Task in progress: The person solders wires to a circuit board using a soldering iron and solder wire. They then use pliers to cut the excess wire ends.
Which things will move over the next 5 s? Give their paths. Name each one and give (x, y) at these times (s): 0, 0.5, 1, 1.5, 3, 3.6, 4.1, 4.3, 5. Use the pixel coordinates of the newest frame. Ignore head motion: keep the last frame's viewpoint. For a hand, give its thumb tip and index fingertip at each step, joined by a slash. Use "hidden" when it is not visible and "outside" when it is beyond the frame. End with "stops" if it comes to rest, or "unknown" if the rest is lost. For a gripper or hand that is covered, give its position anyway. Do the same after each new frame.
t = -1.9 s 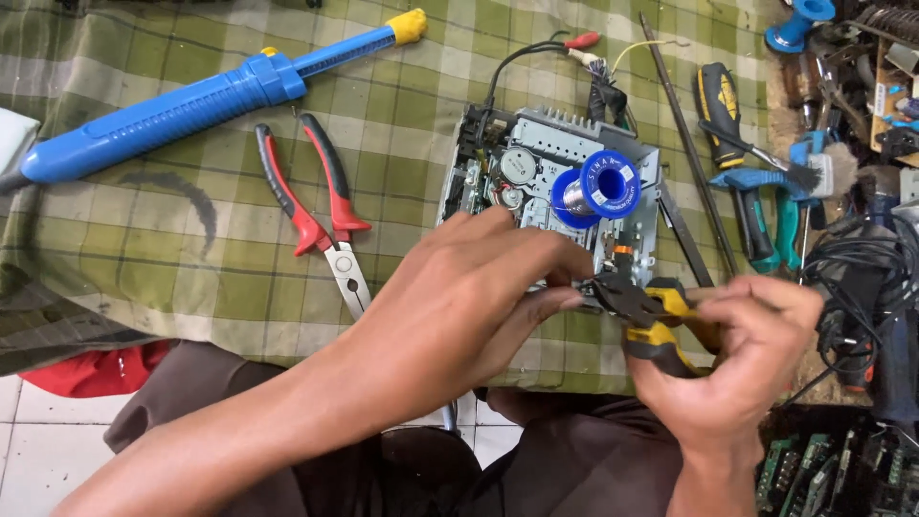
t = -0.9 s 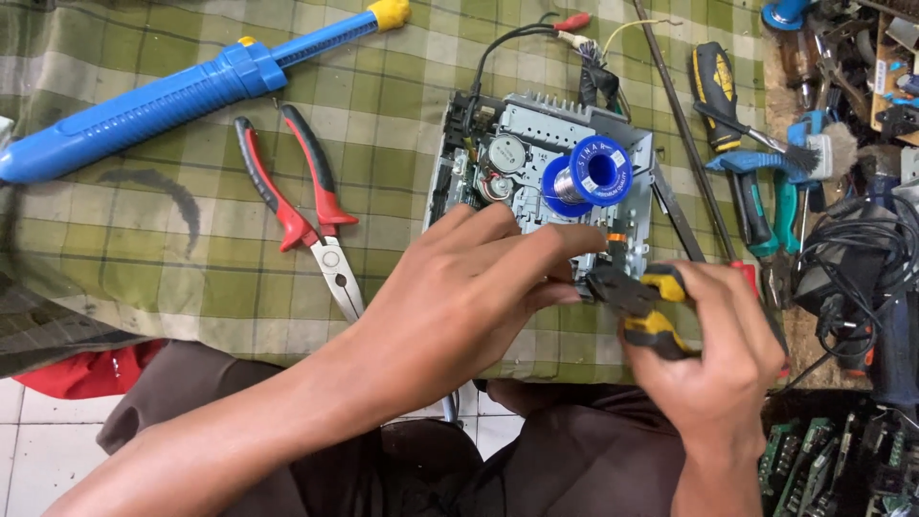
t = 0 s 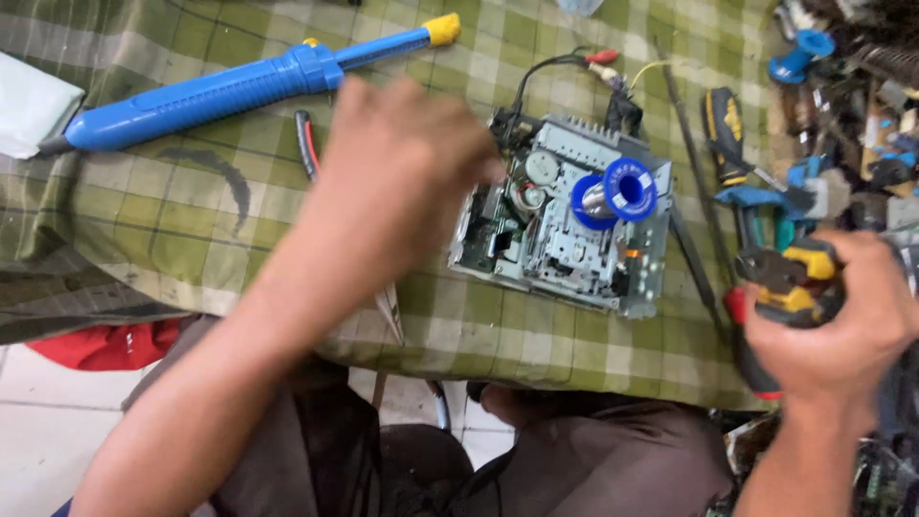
yellow and black cutting pliers: (798, 283) (735, 229) (743, 253) (641, 265) (710, 226) (726, 211) (734, 161) (722, 118) (698, 106)
thin yellow wire: (652, 65) (652, 65) (652, 65) (652, 65) (652, 65) (658, 50) (665, 35) (672, 32) (681, 37)
left hand: (501, 154)/(478, 175) (513, 172)/(494, 149) (554, 173)/(518, 167) (532, 168)/(519, 167) (593, 30)/(582, 23) (690, 55)/(695, 57) (679, 58)/(671, 55) (681, 50)/(672, 48) (673, 39)/(667, 35)
right hand: (767, 281)/(809, 248) (709, 223)/(776, 250) (705, 257)/(740, 269) (620, 288)/(659, 287) (698, 246)/(722, 235) (712, 239)/(742, 221) (714, 191)/(747, 195) (702, 159)/(739, 148) (691, 141)/(725, 126)

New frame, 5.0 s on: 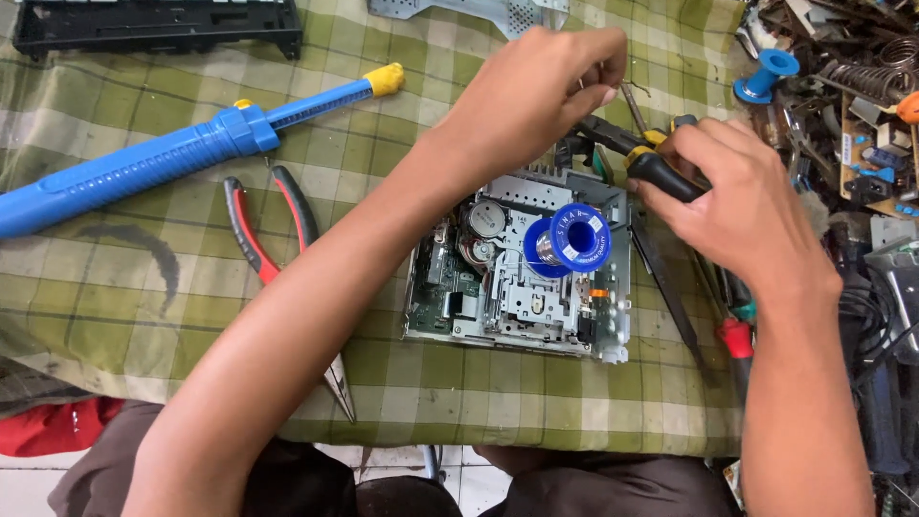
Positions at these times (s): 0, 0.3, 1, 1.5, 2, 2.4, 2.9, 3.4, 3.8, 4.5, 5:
yellow and black cutting pliers: (646, 152) (642, 147) (636, 145) (759, 137) (807, 303) (821, 315) (798, 305) (793, 308) (760, 299) (792, 302) (715, 367)
thin yellow wire: (620, 85) (619, 85) (613, 90) (665, 63) (893, 228) outside (873, 253) (852, 260) (788, 259) (721, 322) (646, 362)
left hand: (608, 91)/(599, 88) (596, 90)/(591, 85) (589, 90)/(584, 89) (651, 83)/(639, 74) (902, 263)/(879, 247) outside/(915, 284) (882, 278)/(853, 268) (864, 279)/(845, 268) (786, 272)/(779, 263) (737, 340)/(736, 335) (650, 386)/(642, 367)
right hand: (643, 187)/(675, 172) (659, 185)/(671, 151) (649, 166)/(653, 140) (714, 158)/(752, 147) (751, 297)/(752, 296) (770, 319)/(773, 323) (750, 304)/(746, 296) (758, 301)/(799, 264) (727, 279)/(741, 296) (752, 295)/(779, 280) (712, 350)/(722, 382)

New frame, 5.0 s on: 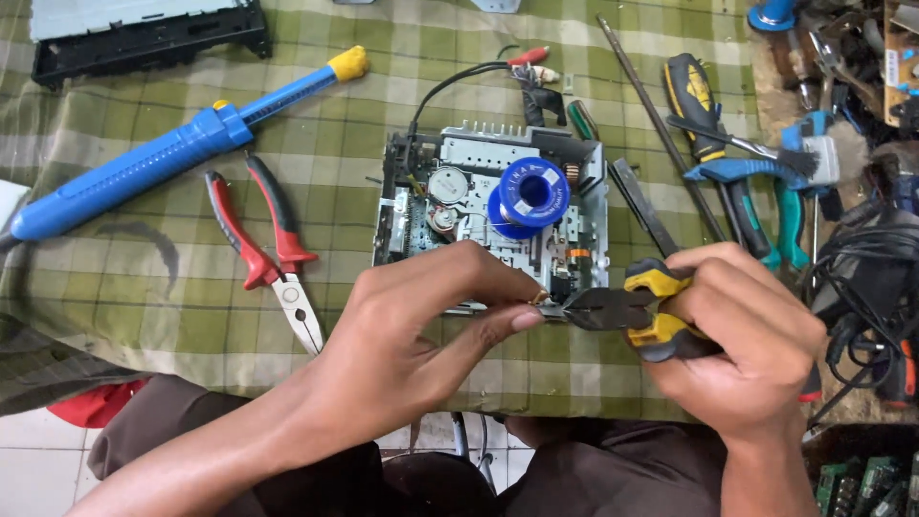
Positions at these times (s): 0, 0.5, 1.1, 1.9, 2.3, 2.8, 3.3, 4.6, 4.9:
yellow and black cutting pliers: (655, 307) (622, 296) (621, 302) (607, 309) (613, 315) (618, 313) (601, 295) (586, 303) (585, 303)
thin yellow wire: (541, 297) (520, 291) (521, 297) (509, 294) (509, 303) (506, 309) (478, 288) (484, 283) (482, 282)
left hand: (533, 318)/(527, 300) (511, 308)/(502, 301) (509, 310)/(506, 304) (496, 302)/(491, 296) (500, 313)/(494, 307) (495, 329)/(494, 318) (475, 303)/(458, 301) (469, 294)/(463, 294) (469, 297)/(464, 292)
right hand: (650, 289)/(664, 323) (609, 285)/(631, 308) (594, 299)/(639, 324) (588, 300)/(631, 331) (603, 314)/(606, 286) (583, 305)/(653, 275) (566, 304)/(614, 319) (551, 313)/(588, 316) (551, 312)/(589, 318)

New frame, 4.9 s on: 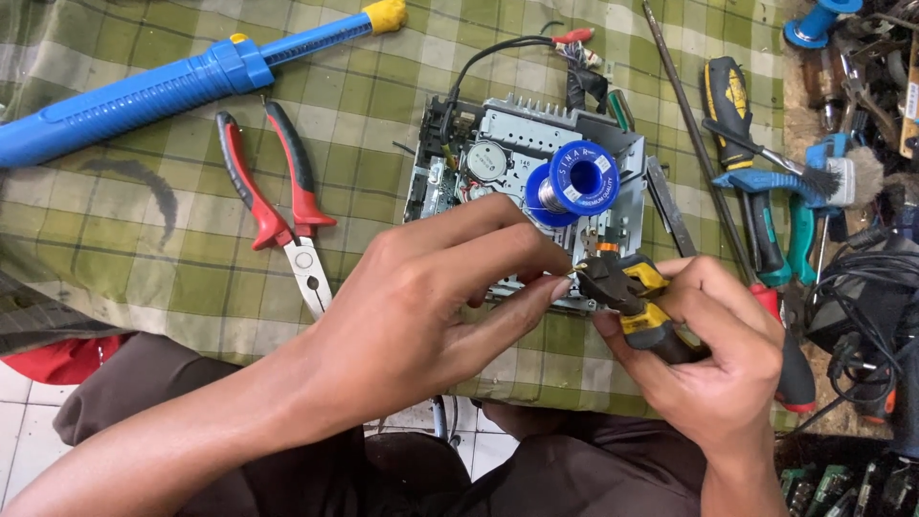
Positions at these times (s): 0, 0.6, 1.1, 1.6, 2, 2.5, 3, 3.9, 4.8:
yellow and black cutting pliers: (640, 300) (641, 300) (654, 313) (671, 323) (660, 310) (643, 300) (645, 309) (658, 357) (653, 333)
thin yellow wire: (576, 269) (575, 269) (580, 281) (592, 306) (586, 284) (579, 280) (573, 279) (592, 339) (578, 289)
left hand: (559, 284)/(552, 277) (561, 282)/(554, 275) (560, 290)/(556, 283) (575, 312)/(562, 309) (573, 300)/(565, 293) (564, 290)/(551, 288) (559, 294)/(548, 301) (541, 289)/(558, 339) (554, 297)/(536, 321)
right hand: (601, 306)/(643, 316) (600, 305)/(639, 316) (621, 308)/(657, 265) (650, 323)/(680, 287) (617, 310)/(655, 312) (599, 316)/(640, 319) (611, 304)/(649, 315) (616, 355)/(652, 362) (607, 324)/(663, 341)

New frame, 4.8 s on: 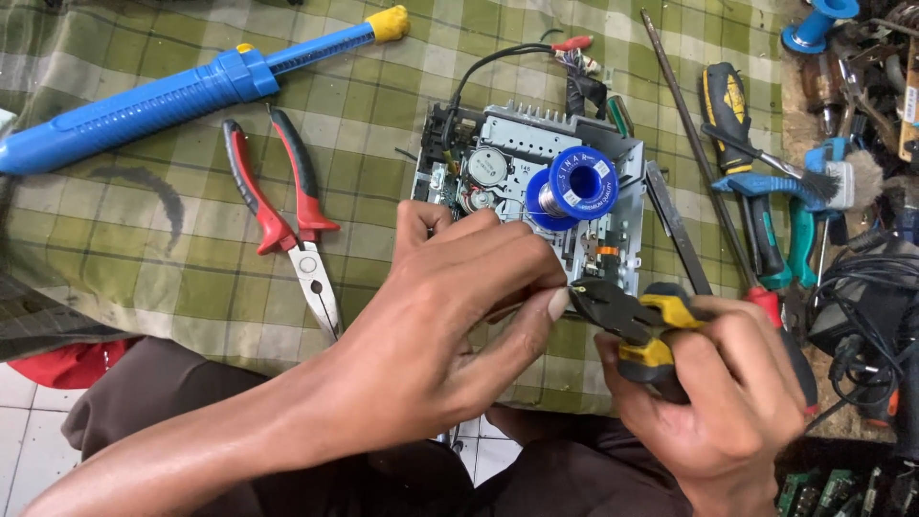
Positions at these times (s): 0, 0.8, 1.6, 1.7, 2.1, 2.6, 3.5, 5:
yellow and black cutting pliers: (652, 333) (615, 349) (619, 334) stops
thin yellow wire: (576, 289) (566, 284) (556, 265) (553, 264) (551, 259) (553, 258) (559, 267) (557, 266)
left hand: (552, 297)/(535, 320) (549, 302)/(540, 313) (549, 289)/(538, 288) (547, 285)/(531, 289) (544, 281)/(527, 289) (540, 269)/(523, 288) (544, 281)/(526, 295) (539, 286)/(534, 277)
right hand: (606, 325)/(662, 341) (612, 388)/(575, 351) (591, 372)/(613, 379) (587, 369)/(609, 380) (587, 372)/(604, 382) (581, 367)/(608, 380) (592, 378)/(604, 376) (585, 362)/(622, 383)

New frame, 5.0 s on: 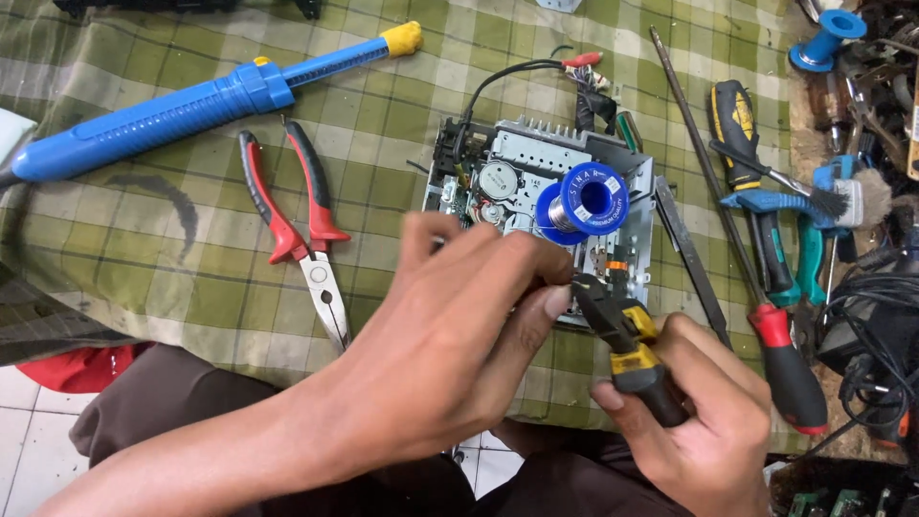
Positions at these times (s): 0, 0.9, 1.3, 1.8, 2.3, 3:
yellow and black cutting pliers: (633, 348) (653, 409) (631, 378) (846, 323) (720, 258) (720, 258)
thin yellow wire: (577, 281) (603, 354) (575, 311) hidden hidden (603, 365)
left hand: (559, 301)/(553, 292) (569, 365)/(561, 394) (578, 340)/(522, 351) (577, 315)/(522, 331) (589, 333)/(555, 351) (594, 371)/(573, 366)
right hand: (600, 377)/(637, 398) (660, 461)/(631, 442) (649, 425)/(594, 382) (814, 348)/(796, 332) (709, 294)/(733, 274) (611, 368)/(614, 359)

